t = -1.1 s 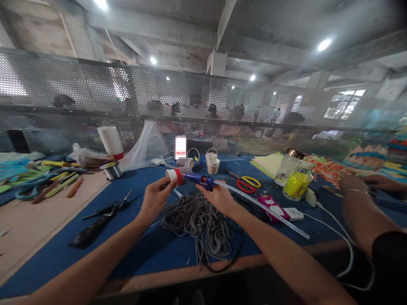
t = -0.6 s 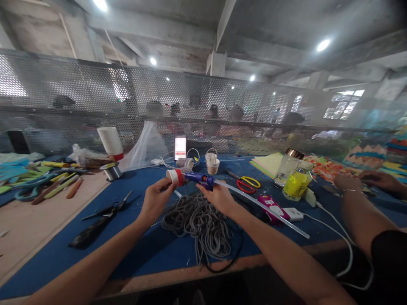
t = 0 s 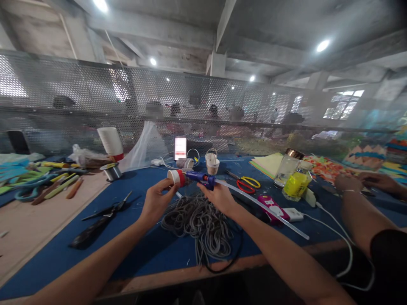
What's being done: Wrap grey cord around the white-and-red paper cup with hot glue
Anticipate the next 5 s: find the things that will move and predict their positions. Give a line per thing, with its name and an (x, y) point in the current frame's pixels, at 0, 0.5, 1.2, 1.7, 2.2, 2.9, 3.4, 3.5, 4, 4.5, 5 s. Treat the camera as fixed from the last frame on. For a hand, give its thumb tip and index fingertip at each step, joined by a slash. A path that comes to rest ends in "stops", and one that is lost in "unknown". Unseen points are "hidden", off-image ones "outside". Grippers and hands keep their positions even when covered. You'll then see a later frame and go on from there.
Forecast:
white-and-red paper cup: (178, 178) (183, 179) (185, 182) (186, 182) (190, 187) (195, 197) stops
blue hot glue gun: (204, 180) (209, 173) (205, 178) (211, 173) (212, 171) stops
left hand: (179, 185)/(181, 185) (180, 183)/(182, 182) (178, 182)/(183, 179) (183, 185)/(186, 183) (187, 190)/(190, 187) (191, 196)/(193, 198) (192, 199)/(195, 201) (192, 199)/(195, 201) (191, 199)/(194, 201) stops
right hand: (199, 186)/(203, 187) (201, 179)/(201, 183) (194, 188)/(199, 187) (205, 180)/(204, 175) (209, 178)/(207, 176) (207, 176)/(206, 175) stops

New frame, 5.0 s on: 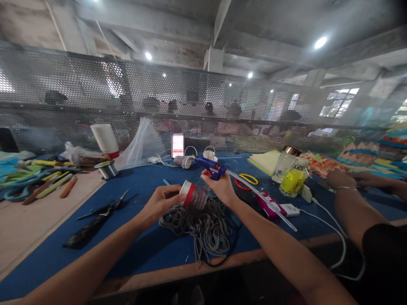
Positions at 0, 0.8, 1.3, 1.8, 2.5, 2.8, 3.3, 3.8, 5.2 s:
white-and-red paper cup: (193, 195) (192, 194) (191, 193) (191, 192) (190, 191) (191, 191) (185, 177) (186, 178) (190, 189)
left hand: (186, 196)/(189, 198) (185, 195)/(189, 196) (184, 194)/(189, 192) (182, 192)/(188, 188) (181, 191)/(187, 188) (183, 192)/(189, 189) (180, 184)/(184, 180) (179, 182)/(183, 179) (182, 188)/(182, 193)

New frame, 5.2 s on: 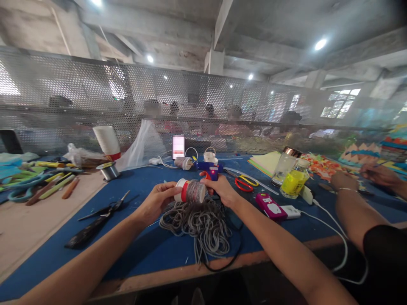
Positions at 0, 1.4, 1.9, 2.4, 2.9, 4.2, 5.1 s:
white-and-red paper cup: (190, 191) (173, 174) stops
blue hot glue gun: (209, 169) (201, 179) (200, 180) (201, 180) stops
left hand: (182, 189)/(182, 194) (173, 181)/(175, 180) (173, 181)/(174, 180) (173, 180)/(175, 179) (173, 181)/(175, 179) (175, 182)/(177, 182) (175, 183)/(176, 184)
right hand: (202, 181)/(201, 176) (195, 186)/(200, 192) (195, 187)/(201, 192) (195, 187)/(201, 192) (195, 186)/(201, 193) stops

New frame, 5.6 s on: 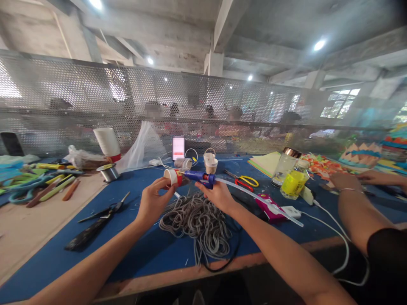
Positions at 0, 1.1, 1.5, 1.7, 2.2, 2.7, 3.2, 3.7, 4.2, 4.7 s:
white-and-red paper cup: (174, 178) (182, 180) (183, 181) (183, 182) (190, 195) (193, 198) (191, 195) (190, 194) stops
blue hot glue gun: (203, 179) (208, 172) (207, 174) (209, 172) stops
left hand: (176, 186)/(178, 185) (178, 184)/(181, 182) (179, 183)/(183, 181) (180, 184)/(183, 183) (187, 194)/(190, 195) (187, 198)/(189, 201) (185, 196)/(186, 200) (184, 195)/(187, 197) (182, 195)/(188, 192) (182, 194)/(187, 192)
right hand: (197, 185)/(203, 192) (198, 182)/(202, 182) (197, 184)/(199, 183) (201, 180)/(201, 180) (205, 176)/(204, 176) stops

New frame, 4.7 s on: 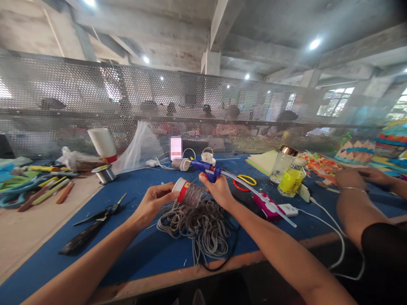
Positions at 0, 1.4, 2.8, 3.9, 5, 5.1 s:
white-and-red paper cup: (186, 192) (186, 193) (188, 194) (188, 193) (183, 181) (183, 181)
left hand: (179, 194)/(185, 192) (178, 194)/(184, 192) (178, 194)/(184, 193) (180, 195)/(186, 193) (174, 183)/(179, 183) (174, 183)/(178, 184)
right hand: (202, 176)/(201, 176) (202, 176)/(201, 176) (196, 182)/(197, 186) (197, 181)/(197, 184) (195, 182)/(197, 177) (194, 184)/(197, 179)

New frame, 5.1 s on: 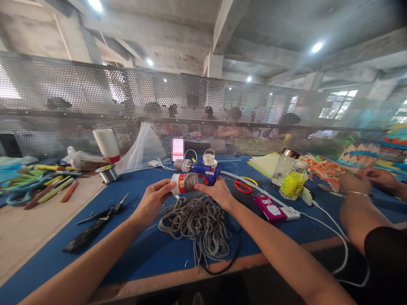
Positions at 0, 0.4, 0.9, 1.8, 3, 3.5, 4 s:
white-and-red paper cup: (185, 182) (186, 186) (189, 194) (185, 186) (174, 177) stops
blue hot glue gun: (207, 171) (212, 170) (208, 171) (209, 172) (202, 182) stops
left hand: (177, 183)/(180, 185) (179, 188)/(180, 190) (184, 193)/(186, 197) (178, 186)/(180, 187) (172, 181)/(173, 178) stops
right hand: (196, 185)/(198, 180) (203, 177)/(201, 174) (200, 184)/(197, 178) (199, 182)/(200, 177) (194, 189)/(197, 194) stops

